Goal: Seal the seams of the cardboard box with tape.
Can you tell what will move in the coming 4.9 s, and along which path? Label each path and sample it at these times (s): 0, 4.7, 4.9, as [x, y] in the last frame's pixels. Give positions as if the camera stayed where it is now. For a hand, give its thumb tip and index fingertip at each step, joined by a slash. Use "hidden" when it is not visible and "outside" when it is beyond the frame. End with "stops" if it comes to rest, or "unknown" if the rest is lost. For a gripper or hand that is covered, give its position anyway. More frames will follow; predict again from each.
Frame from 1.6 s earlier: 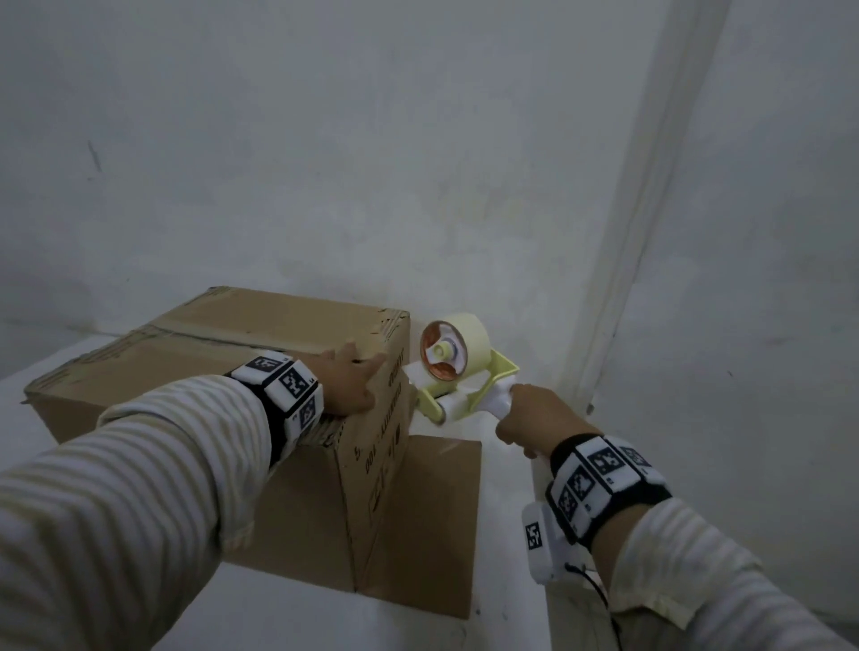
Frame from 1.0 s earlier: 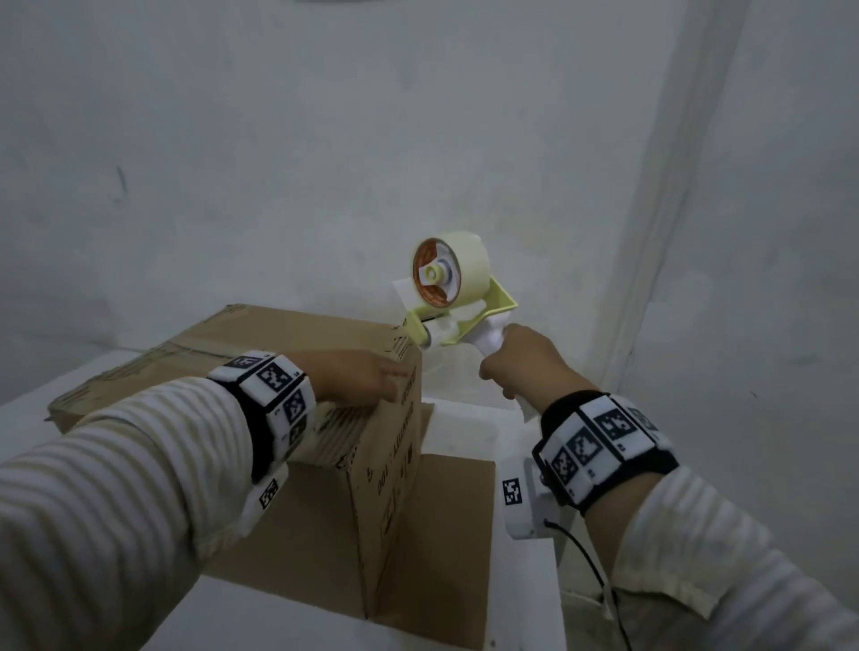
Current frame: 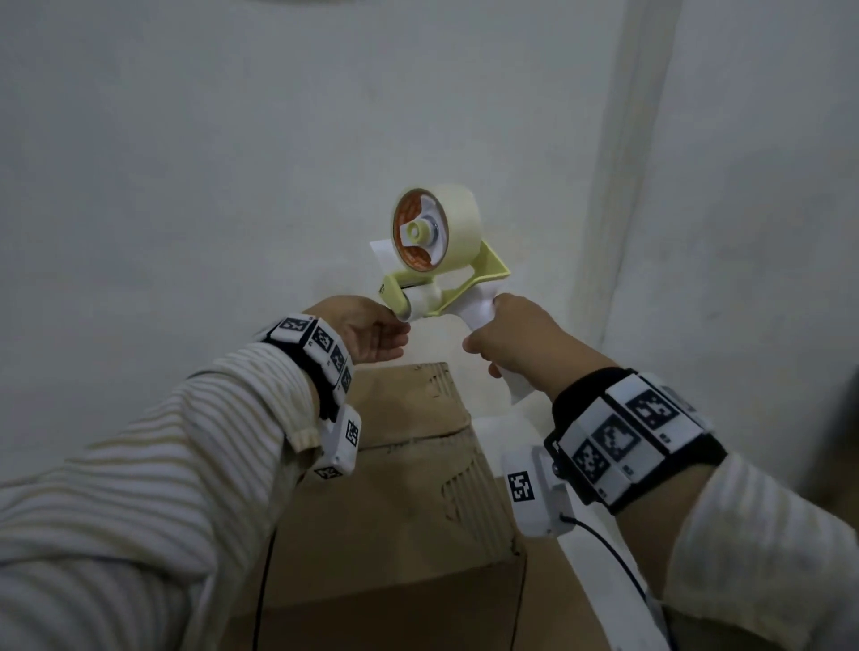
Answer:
yellow and white tape dispenser: [443, 268] [486, 413] [495, 420]
left hand: [403, 328]/[406, 328] [457, 573]/[439, 499] [443, 533]/[429, 483]
right hand: [468, 342]/[480, 334] [519, 519]/[512, 494] [527, 544]/[514, 521]

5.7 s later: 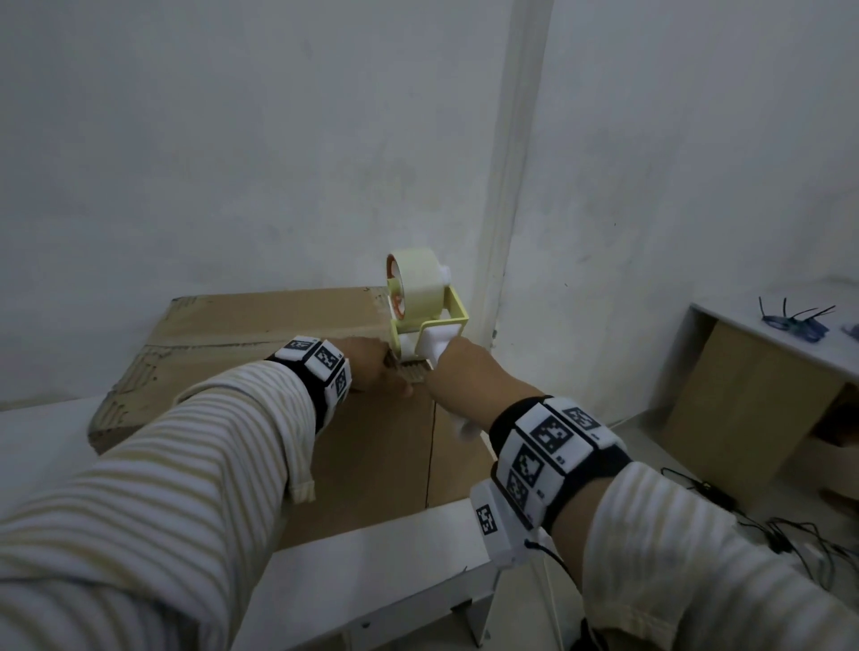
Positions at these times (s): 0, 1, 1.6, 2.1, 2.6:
yellow and white tape dispenser: [424, 311] [456, 374] [486, 367] [368, 252] [123, 201]
left hand: [411, 388]/[402, 357] [396, 390]/[406, 381] [416, 392]/[407, 371] [342, 316]/[349, 364] [147, 272]/[143, 278]
right hand: [434, 395]/[440, 380] [467, 468]/[471, 458] [485, 426]/[489, 434] [381, 324]/[394, 325] [147, 267]/[148, 266]

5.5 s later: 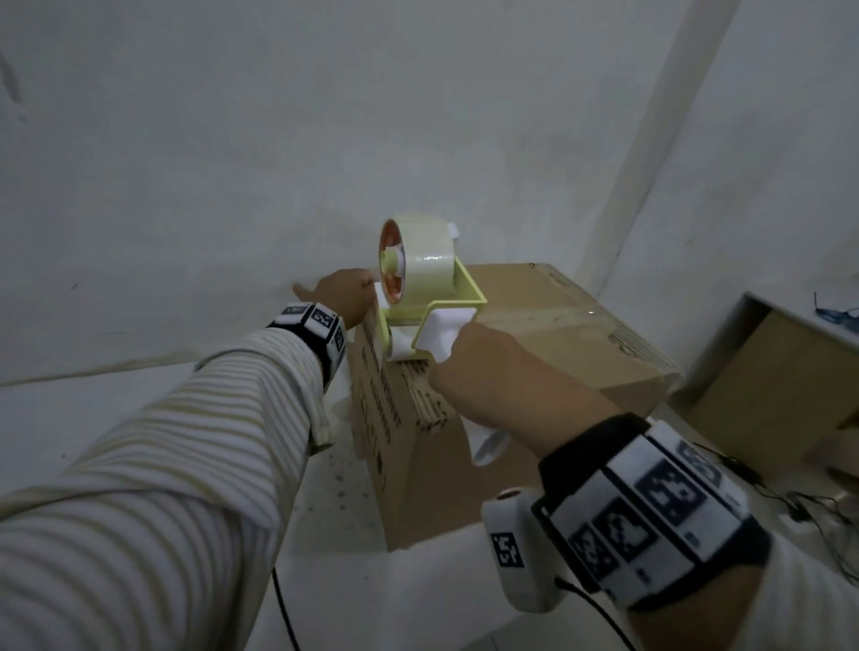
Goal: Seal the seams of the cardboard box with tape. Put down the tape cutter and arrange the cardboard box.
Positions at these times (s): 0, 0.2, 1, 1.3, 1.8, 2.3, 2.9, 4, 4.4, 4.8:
yellow and white tape dispenser: [425, 298] [425, 301] [459, 355] [461, 361] [483, 411] [510, 420] [390, 412] [203, 417] [207, 426] [182, 418]
left hand: [374, 282]/[375, 295] [380, 312]/[383, 317] [401, 350]/[399, 341] [406, 383]/[402, 351] [403, 396]/[399, 374] [432, 435]/[423, 382] [384, 478]/[374, 447] [126, 487]/[119, 473] [132, 487]/[118, 469] [200, 454]/[178, 439]
right hand: [441, 367]/[454, 379] [454, 433]/[463, 394] [513, 486]/[521, 505] [515, 502]/[516, 524] [553, 592]/[546, 586] [561, 584]/[567, 604] [452, 621]/[440, 574] [179, 457]/[209, 432] [179, 469]/[214, 445] [192, 455]/[205, 412]

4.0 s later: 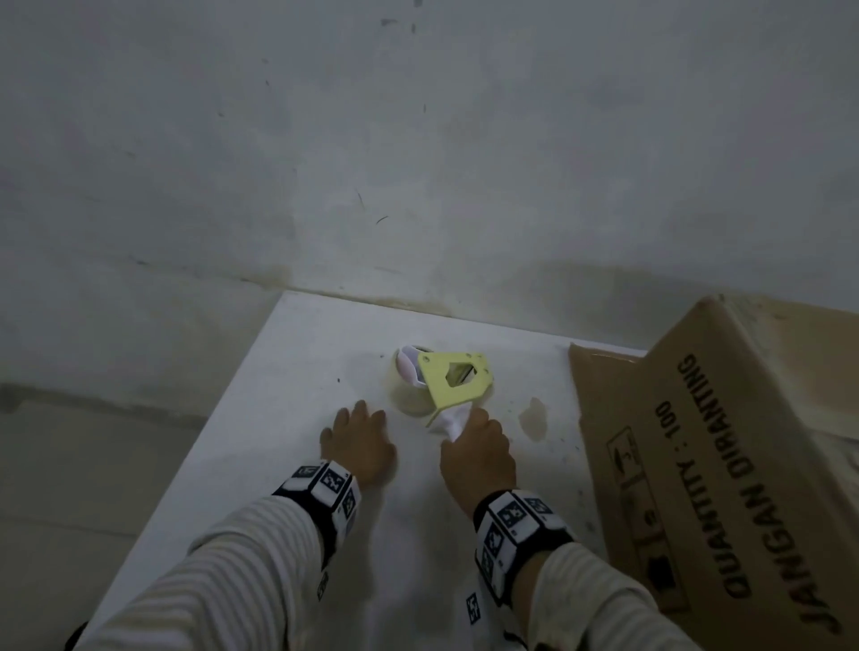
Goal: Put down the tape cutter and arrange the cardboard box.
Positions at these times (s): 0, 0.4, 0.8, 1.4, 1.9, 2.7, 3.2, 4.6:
yellow and white tape dispenser: [448, 383] [447, 391] [456, 396] [462, 404] stops
left hand: [389, 440]/[381, 418] [395, 444]/[380, 414] [491, 465]/[459, 426] outside outside [830, 408]/[785, 370] [844, 446]/[788, 377] outside
right hand: [446, 438]/[471, 416] [440, 447]/[469, 429] [508, 484]/[517, 427] outside outside outside outside outside

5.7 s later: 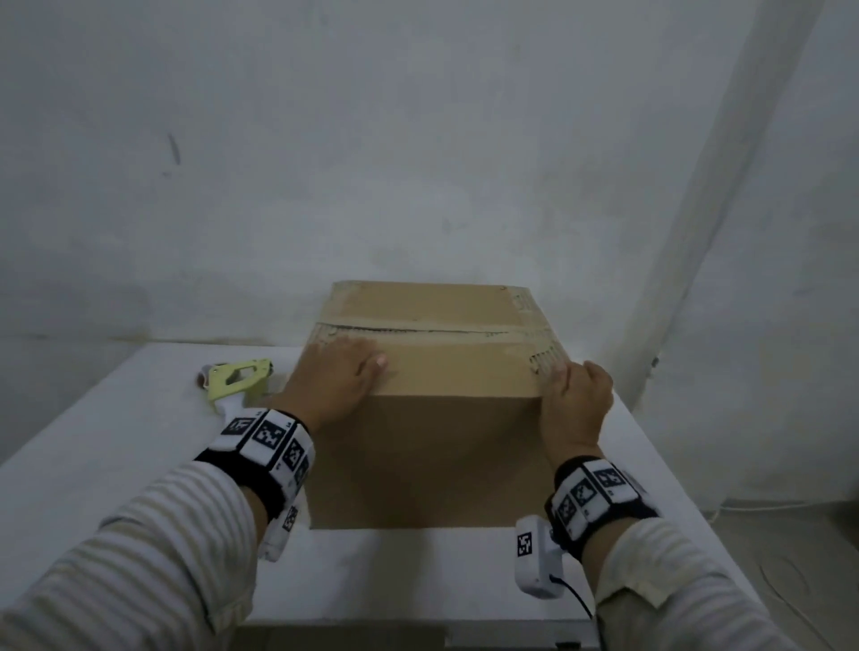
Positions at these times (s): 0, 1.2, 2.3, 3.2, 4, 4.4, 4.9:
brown cardboard box: [429, 403] [423, 400] [439, 365] [457, 391] [457, 388] [456, 388] [448, 391]
left hand: [380, 353]/[378, 348] [309, 263]/[289, 258] [330, 321]/[311, 303] [319, 393]/[318, 364] [274, 372]/[301, 380] [314, 342]/[298, 322] [328, 347]/[333, 342]
right hand: [561, 365]/[560, 372] [538, 296]/[586, 271] [536, 326]/[561, 324] [367, 348]/[385, 337] [383, 353]/[399, 332] [379, 352]/[394, 329] [408, 399]/[419, 377]

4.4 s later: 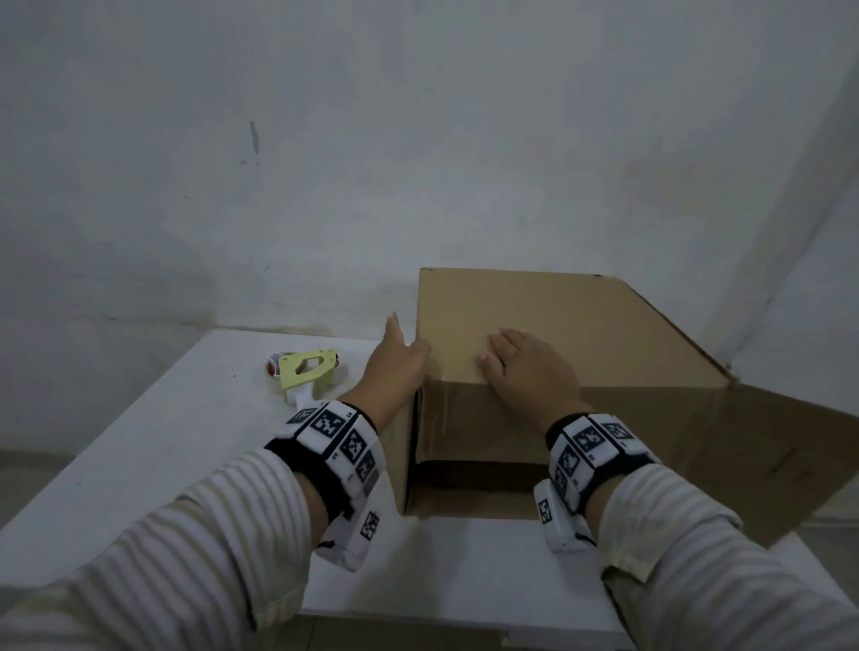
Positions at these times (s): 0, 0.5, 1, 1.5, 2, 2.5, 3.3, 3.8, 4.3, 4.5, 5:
brown cardboard box: [557, 392] [550, 395] [553, 400] [564, 412] [558, 409] [555, 388] [572, 381] [564, 379] [552, 375] [559, 382] [563, 375]
left hand: [421, 339]/[396, 317] [434, 345]/[432, 339] [436, 347]/[446, 338] [433, 349]/[428, 328] [445, 351]/[450, 328] [422, 347]/[418, 328] [447, 335]/[426, 320] [460, 365]/[429, 335] [420, 377]/[419, 328] [422, 336]/[425, 292] [453, 275]/[450, 228]
right hand: [484, 352]/[492, 328] [517, 402]/[524, 379] [580, 462]/[574, 472] [644, 474]/[625, 471] [694, 309]/[666, 322] [547, 360]/[559, 345] [681, 379]/[734, 349] [684, 384]/[701, 347] [687, 393]/[697, 345] [700, 358]/[714, 314] [713, 342]/[724, 282]

